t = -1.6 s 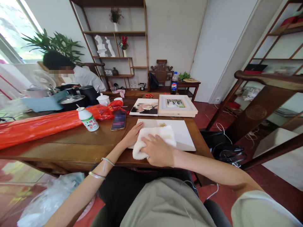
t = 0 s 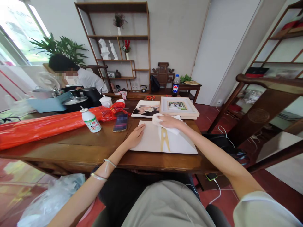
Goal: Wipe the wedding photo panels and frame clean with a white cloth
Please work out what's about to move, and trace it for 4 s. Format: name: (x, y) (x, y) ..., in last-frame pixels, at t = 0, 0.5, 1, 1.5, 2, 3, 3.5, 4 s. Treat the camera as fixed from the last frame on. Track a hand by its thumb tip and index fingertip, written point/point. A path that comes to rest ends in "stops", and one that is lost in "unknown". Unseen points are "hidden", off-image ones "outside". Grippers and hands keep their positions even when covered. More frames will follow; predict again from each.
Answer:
white cloth: (166, 122) (191, 139) (180, 125) (189, 148) (176, 126) (166, 129) (163, 130) (157, 142)
right hand: (162, 122)/(158, 120) (193, 147)/(186, 148) (177, 132)/(173, 132) (190, 158)/(183, 160) (169, 131)/(168, 129) (162, 139)/(156, 136) (158, 139)/(154, 136) (144, 162)/(143, 155)

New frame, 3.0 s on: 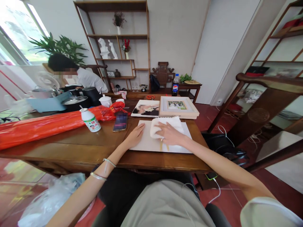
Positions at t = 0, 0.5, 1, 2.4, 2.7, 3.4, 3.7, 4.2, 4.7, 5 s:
white cloth: (166, 128) (162, 129) (156, 141) (165, 127) (165, 146) (152, 121) (169, 122) (190, 140) (181, 126) (186, 134)
right hand: (161, 138)/(155, 135) (157, 138)/(154, 135) (143, 161)/(142, 154) (161, 137)/(157, 135) (161, 159)/(158, 156) (146, 121)/(143, 120) (164, 122)/(161, 119) (191, 147)/(184, 147) (174, 133)/(175, 130) (179, 143)/(181, 139)

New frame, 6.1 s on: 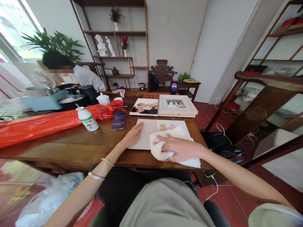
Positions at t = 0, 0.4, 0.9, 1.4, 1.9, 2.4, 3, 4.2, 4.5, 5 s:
white cloth: (171, 145) (168, 125) (159, 141) (160, 124) (159, 125) (157, 138) (155, 141) (154, 121) (150, 119) (180, 124)
right hand: (169, 156)/(163, 157) (159, 129)/(158, 126) (160, 159)/(153, 156) (151, 135)/(149, 132) (150, 135)/(149, 131) (143, 159)/(146, 150) (145, 162)/(142, 155) (143, 121)/(144, 121) (138, 120)/(141, 120) (171, 125)/(170, 124)

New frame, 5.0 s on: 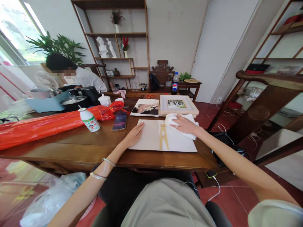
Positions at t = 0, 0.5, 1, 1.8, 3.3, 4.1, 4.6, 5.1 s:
white cloth: (181, 124) (190, 147) (182, 129) (178, 128) (161, 126) (158, 128) (148, 121) (168, 123)
right hand: (171, 125)/(171, 124) (189, 155)/(185, 158) (179, 137)/(174, 136) (176, 138)/(171, 138) (153, 135)/(149, 130) (150, 137)/(146, 132) (140, 122)/(137, 121) (160, 129)/(159, 126)

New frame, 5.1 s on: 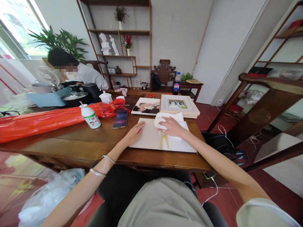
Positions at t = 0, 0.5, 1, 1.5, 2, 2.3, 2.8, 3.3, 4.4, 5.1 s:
white cloth: (169, 123) (159, 133) (163, 132) (180, 125) (191, 150) (182, 126) (190, 148) (182, 124) (172, 145) (158, 136)
right hand: (161, 129)/(159, 126) (153, 144)/(147, 139) (166, 146)/(156, 141) (178, 131)/(172, 127) (200, 167)/(188, 169) (180, 133)/(175, 132) (195, 158)/(187, 160) (175, 128)/(176, 127) (172, 157)/(163, 154) (153, 151)/(148, 148)

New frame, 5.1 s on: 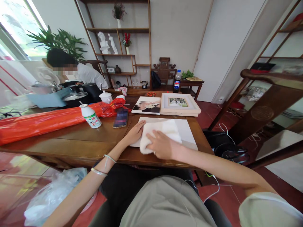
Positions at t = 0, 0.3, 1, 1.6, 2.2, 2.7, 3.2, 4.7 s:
white cloth: (159, 135) (158, 132) (162, 128) (152, 119) (154, 126) (185, 132) (182, 132) (198, 137)
wedding photo panel with white back and gold stand: (163, 133) (163, 133) (163, 133) (163, 133) (163, 133) (163, 134) (162, 133) (170, 113)
left hand: (144, 129)/(147, 123) (145, 129)/(147, 123) (145, 129)/(148, 123) (144, 128)/(148, 124) (139, 121)/(143, 115) (142, 129)/(139, 131) (141, 125)/(142, 129) (154, 139)/(152, 134)
right hand: (154, 149)/(149, 147) (151, 141)/(147, 139) (155, 133)/(152, 131) (140, 118)/(141, 117) (146, 137)/(143, 134) (175, 139)/(175, 134) (172, 154)/(172, 134) (188, 120)/(188, 115)

